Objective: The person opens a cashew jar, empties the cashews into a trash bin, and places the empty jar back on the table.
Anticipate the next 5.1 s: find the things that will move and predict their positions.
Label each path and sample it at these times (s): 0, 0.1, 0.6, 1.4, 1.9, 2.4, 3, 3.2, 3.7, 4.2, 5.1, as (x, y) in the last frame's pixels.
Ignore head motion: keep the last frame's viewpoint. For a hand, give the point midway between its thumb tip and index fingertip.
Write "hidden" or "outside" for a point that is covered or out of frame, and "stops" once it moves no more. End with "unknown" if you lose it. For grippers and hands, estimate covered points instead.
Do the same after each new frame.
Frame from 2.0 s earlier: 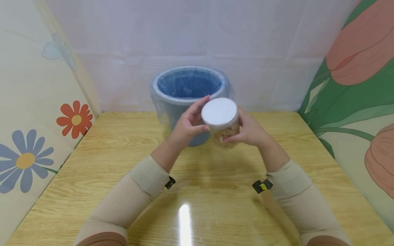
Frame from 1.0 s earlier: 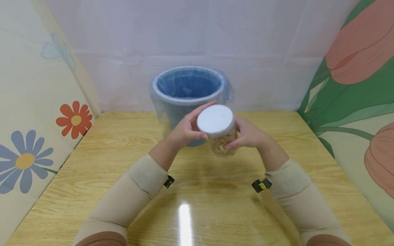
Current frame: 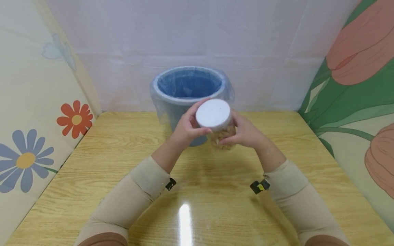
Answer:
clear plastic cashew jar: (222, 135) (222, 135) (224, 130) (238, 119) (241, 118) (243, 116) stops
round white jar lid: (213, 113) (213, 113) (207, 111) (201, 121) (206, 133) (207, 138) (207, 142) (207, 144) (210, 152) (206, 161) (207, 165)
left hand: (203, 113) (203, 112) (197, 111) (192, 121) (197, 133) (198, 139) (199, 141) (199, 144) (202, 152) (199, 160) (195, 163)
right hand: (211, 126) (211, 126) (212, 126) (231, 119) (234, 117) (236, 116) stops

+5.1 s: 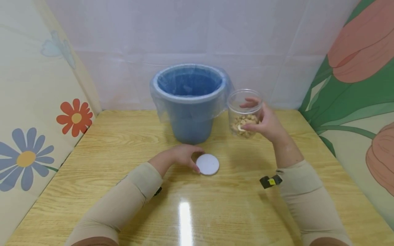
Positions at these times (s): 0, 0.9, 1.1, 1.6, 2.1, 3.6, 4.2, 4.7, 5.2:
left hand: (195, 161) (199, 150) (198, 144) (190, 128) (163, 92) (148, 84) (150, 84) (154, 85) (156, 86)

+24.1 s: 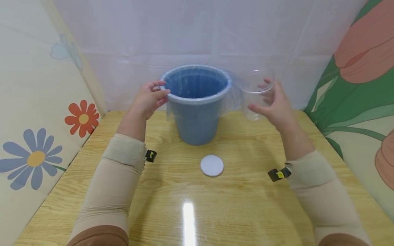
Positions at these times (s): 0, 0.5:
clear plastic cashew jar: (256, 95) (253, 113)
right hand: (249, 92) (246, 111)

